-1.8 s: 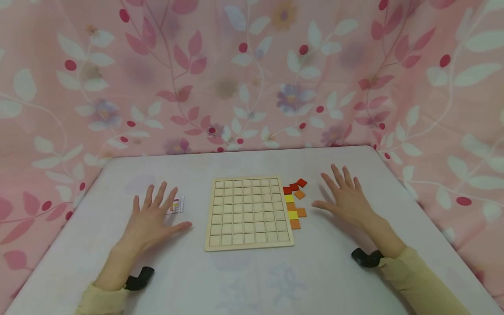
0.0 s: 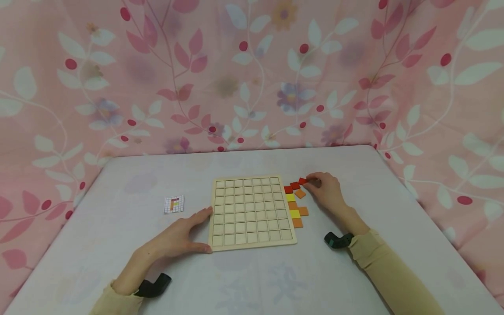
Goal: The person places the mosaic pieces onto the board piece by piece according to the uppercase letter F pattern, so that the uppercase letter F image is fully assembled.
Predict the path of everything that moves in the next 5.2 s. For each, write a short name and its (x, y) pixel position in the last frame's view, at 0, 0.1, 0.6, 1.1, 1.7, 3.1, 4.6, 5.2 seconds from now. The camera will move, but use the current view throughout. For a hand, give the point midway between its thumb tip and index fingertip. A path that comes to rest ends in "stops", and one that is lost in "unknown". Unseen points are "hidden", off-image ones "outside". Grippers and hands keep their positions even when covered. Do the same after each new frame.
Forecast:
red square tile: (302, 181) (302, 181) (303, 179) (294, 176) (272, 175) (257, 187) stops
right hand: (305, 182) (305, 182) (306, 180) (296, 177) (274, 174) (258, 187) (258, 188) (270, 177)

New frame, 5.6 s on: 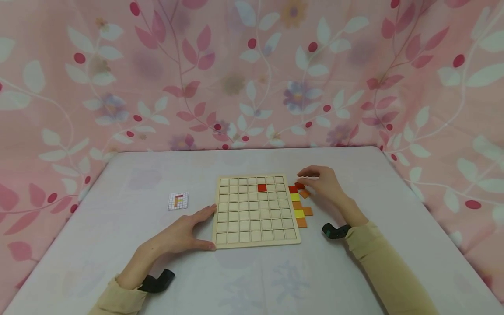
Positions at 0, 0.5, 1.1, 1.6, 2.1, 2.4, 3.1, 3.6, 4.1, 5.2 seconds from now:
red square tile: (300, 186) (300, 186) (299, 185) (299, 185) (299, 184) (301, 183) (281, 177) (263, 180) (254, 183) (252, 188)
right hand: (297, 178) (304, 181) (301, 185) (302, 185) (302, 185) (303, 183) (284, 178) (264, 180) (256, 182) (252, 187)

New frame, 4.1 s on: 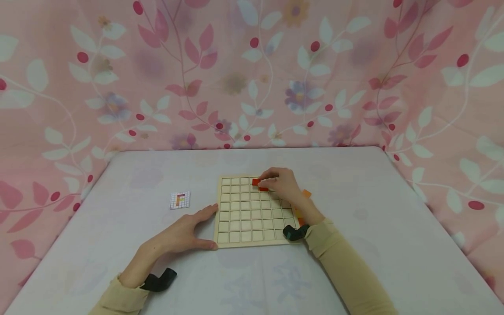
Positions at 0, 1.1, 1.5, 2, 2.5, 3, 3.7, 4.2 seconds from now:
right hand: (257, 182) (254, 187) (254, 187) (254, 187) (254, 187) (256, 183) (293, 179) (297, 186)

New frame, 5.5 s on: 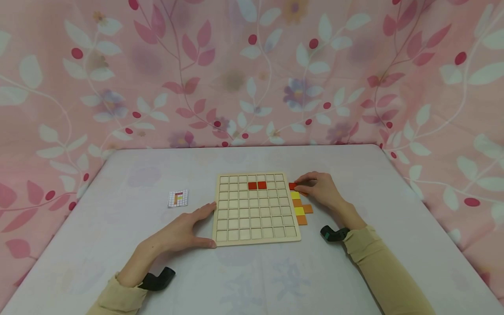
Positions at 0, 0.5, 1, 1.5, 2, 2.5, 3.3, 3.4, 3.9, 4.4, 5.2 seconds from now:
red square tile: (292, 186) (292, 186) (287, 181) (268, 178) (254, 182) (245, 185) stops
right hand: (294, 186) (294, 186) (290, 180) (270, 178) (254, 181) (245, 185) stops

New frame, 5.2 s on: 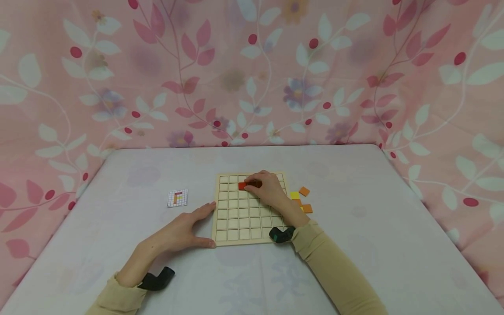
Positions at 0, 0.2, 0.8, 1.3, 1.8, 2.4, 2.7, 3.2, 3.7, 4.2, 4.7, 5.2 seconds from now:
orange square tile: (304, 192) (304, 192) (304, 192) (304, 192) (304, 192) (303, 191) (303, 189) (305, 188) (305, 187) (305, 186) (293, 182) (270, 181)
right hand: (243, 185) (243, 185) (249, 176) (284, 177) (304, 182) (304, 191) (306, 189) (307, 188) (307, 188) (307, 187) (295, 182) (272, 181)

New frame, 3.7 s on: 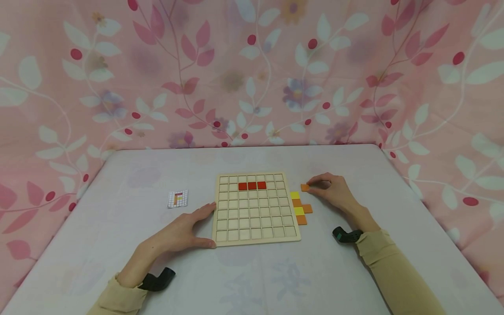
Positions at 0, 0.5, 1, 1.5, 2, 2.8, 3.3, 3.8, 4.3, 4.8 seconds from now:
orange square tile: (305, 187) (305, 186) (293, 182) (270, 181) (255, 184) (244, 187) (243, 193) stops
right hand: (307, 188) (307, 187) (295, 182) (272, 181) (256, 183) (245, 188) (243, 193) stops

